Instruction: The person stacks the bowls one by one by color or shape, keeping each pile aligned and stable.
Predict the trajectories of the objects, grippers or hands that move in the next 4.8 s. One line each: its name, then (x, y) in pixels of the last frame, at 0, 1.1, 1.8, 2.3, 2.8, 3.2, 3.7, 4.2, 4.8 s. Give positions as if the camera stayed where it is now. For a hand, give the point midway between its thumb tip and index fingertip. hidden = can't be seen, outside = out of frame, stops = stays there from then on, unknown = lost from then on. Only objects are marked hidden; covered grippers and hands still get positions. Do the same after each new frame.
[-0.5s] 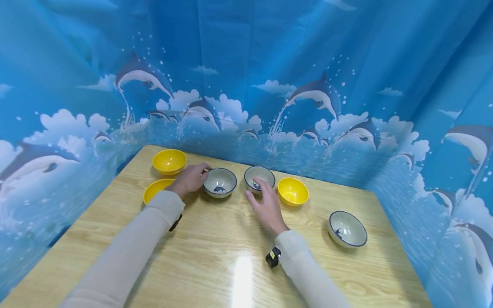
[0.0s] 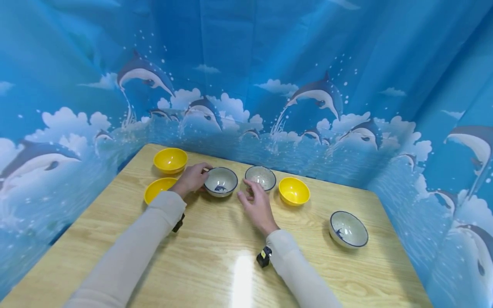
blue-rimmed ceramic bowl: (221, 182) (223, 187) (226, 196) (224, 206) (222, 217) (220, 226) (216, 234) stops
left hand: (210, 171) (212, 175) (215, 183) (213, 192) (211, 203) (210, 211) (208, 218) stops
right hand: (240, 185) (238, 185) (241, 193) (240, 203) (237, 214) (236, 222) (235, 230) (233, 232) (247, 219)

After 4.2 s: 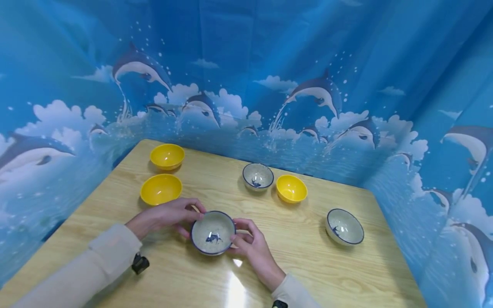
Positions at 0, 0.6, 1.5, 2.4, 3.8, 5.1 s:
blue-rimmed ceramic bowl: (258, 177) (258, 177) (258, 177) (258, 177) (249, 181) (242, 193)
right hand: (230, 229) (244, 216) (268, 194) (268, 183) (261, 182) (256, 190)

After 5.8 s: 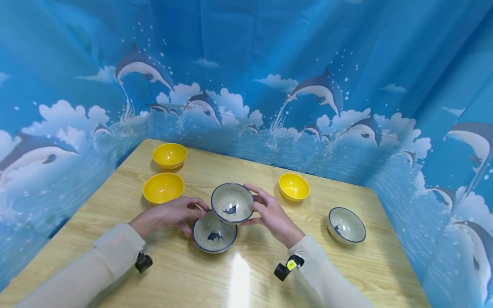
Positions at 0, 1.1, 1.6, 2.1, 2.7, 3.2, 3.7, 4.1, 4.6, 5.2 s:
blue-rimmed ceramic bowl: (233, 203) (223, 221) (219, 224) (217, 226) stops
right hand: (246, 195) (234, 208) (230, 211) (230, 212) (230, 214) (230, 214) (230, 213) (230, 214) (244, 211) (284, 201)

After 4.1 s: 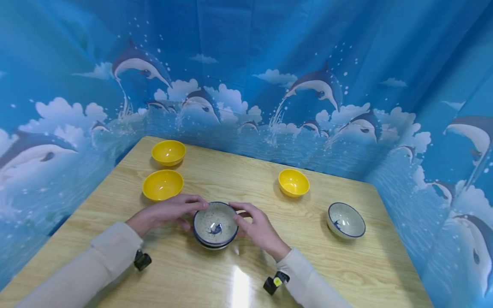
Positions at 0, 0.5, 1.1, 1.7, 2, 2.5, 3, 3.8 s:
right hand: (230, 210) (243, 207) (284, 197) (328, 189) (346, 193) (359, 201) (357, 210) (357, 220)

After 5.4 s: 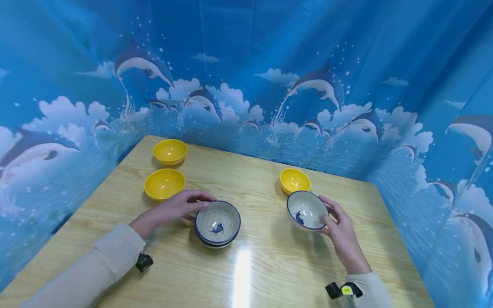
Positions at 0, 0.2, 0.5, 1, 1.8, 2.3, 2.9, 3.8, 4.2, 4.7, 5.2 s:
blue-rimmed ceramic bowl: (307, 210) (302, 210) (293, 209) (274, 206) (249, 206) (235, 208) (226, 216) (222, 217) stops
right hand: (321, 206) (315, 205) (306, 202) (287, 198) (262, 195) (248, 197) (239, 200) (235, 203) stops

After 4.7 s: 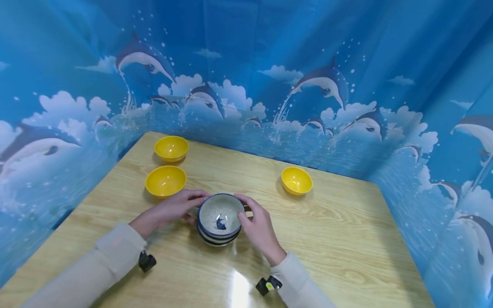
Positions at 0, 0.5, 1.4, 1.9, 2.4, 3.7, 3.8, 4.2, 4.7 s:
left hand: (210, 199) (210, 198) (210, 198) (207, 203) (211, 211) (211, 211) (211, 211) (211, 207) (211, 199)
right hand: (236, 202) (237, 200) (235, 199) (229, 214) stops

